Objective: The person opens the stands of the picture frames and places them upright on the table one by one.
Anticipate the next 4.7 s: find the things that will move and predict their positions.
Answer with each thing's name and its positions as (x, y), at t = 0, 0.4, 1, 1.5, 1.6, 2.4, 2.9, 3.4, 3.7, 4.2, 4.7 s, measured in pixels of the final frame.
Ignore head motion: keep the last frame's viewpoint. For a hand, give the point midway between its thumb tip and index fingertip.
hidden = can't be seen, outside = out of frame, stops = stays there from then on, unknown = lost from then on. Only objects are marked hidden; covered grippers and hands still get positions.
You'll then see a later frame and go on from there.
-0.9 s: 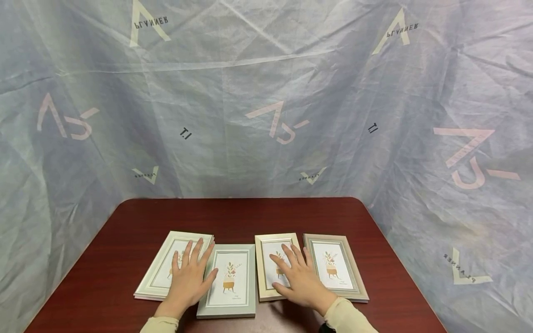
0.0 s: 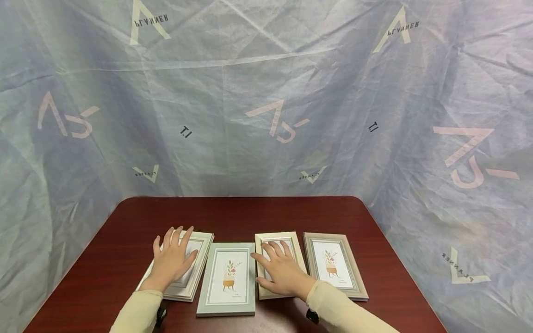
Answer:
left hand: (194, 240) (192, 236) (189, 232) (192, 231) (193, 231) (195, 236) (193, 232) (188, 232) (185, 234) (182, 235) (179, 232)
right hand: (254, 267) (244, 269) (234, 274) (229, 279) (227, 281) (228, 285) (234, 272) (249, 260) (255, 258) (259, 256) (262, 251)

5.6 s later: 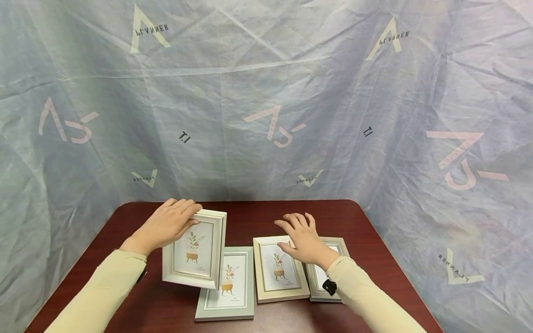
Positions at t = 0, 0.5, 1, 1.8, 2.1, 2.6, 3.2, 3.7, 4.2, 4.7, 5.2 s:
white picture frame: (194, 248) (217, 249) (241, 256) (245, 258) (251, 259) (254, 259) (258, 258) (259, 255) (259, 255) (254, 257) (254, 258)
left hand: (200, 216) (221, 220) (233, 230) (239, 238) (240, 240) (242, 241) (242, 244) stops
right hand: (277, 234) (282, 230) (285, 230) (284, 228) (285, 227) (279, 232) (266, 244) (263, 248) (265, 246) stops

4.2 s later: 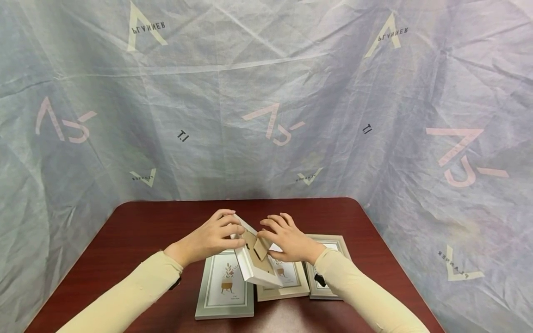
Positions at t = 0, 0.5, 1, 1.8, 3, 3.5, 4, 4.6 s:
white picture frame: (257, 253) (252, 256) (252, 257) (247, 257) (220, 240) (217, 238) (215, 235) (219, 234)
left hand: (242, 246) (241, 246) (242, 246) (238, 236) (224, 212) (219, 208) (216, 206) (220, 202)
right hand: (264, 245) (268, 243) (268, 243) (285, 230) (304, 230) (302, 233) (285, 236) (259, 240)

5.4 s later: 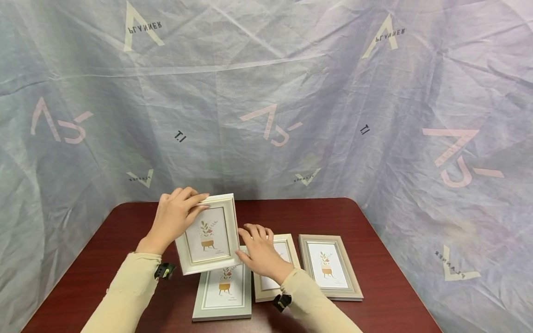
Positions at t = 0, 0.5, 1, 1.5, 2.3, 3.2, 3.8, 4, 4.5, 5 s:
white picture frame: (207, 235) (181, 244) (155, 258) (131, 276) (123, 291) stops
left hand: (207, 203) (181, 211) (152, 223) (124, 244) (113, 262) (116, 264) (124, 246) (140, 241) (176, 242) (205, 244)
right hand: (237, 242) (214, 247) (190, 255) (169, 271) (164, 285) (165, 285) (178, 279) (187, 277) (212, 272) (243, 262)

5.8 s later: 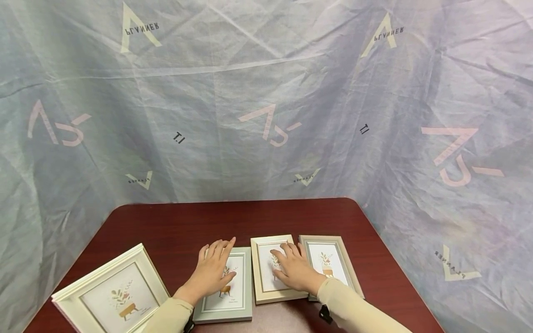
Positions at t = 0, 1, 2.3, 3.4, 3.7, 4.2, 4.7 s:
pale green picture frame: (224, 282) (224, 282) (224, 282) (222, 278) (222, 278) (222, 278) (226, 266)
left hand: (235, 257) (235, 248) (232, 251) (229, 240) (229, 242) (226, 243) (231, 234)
right hand: (273, 261) (258, 251) (255, 251) (265, 247) (267, 249) (271, 253) (274, 248)

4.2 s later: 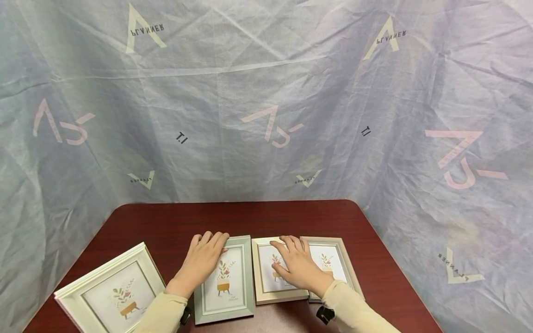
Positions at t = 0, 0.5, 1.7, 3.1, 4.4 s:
pale green picture frame: (223, 277) (228, 265) (243, 267) (266, 272) (265, 271)
left hand: (227, 242) (232, 234) (242, 244) (252, 255) (254, 257)
right hand: (273, 254) (275, 248) (281, 242) (273, 250) (269, 254)

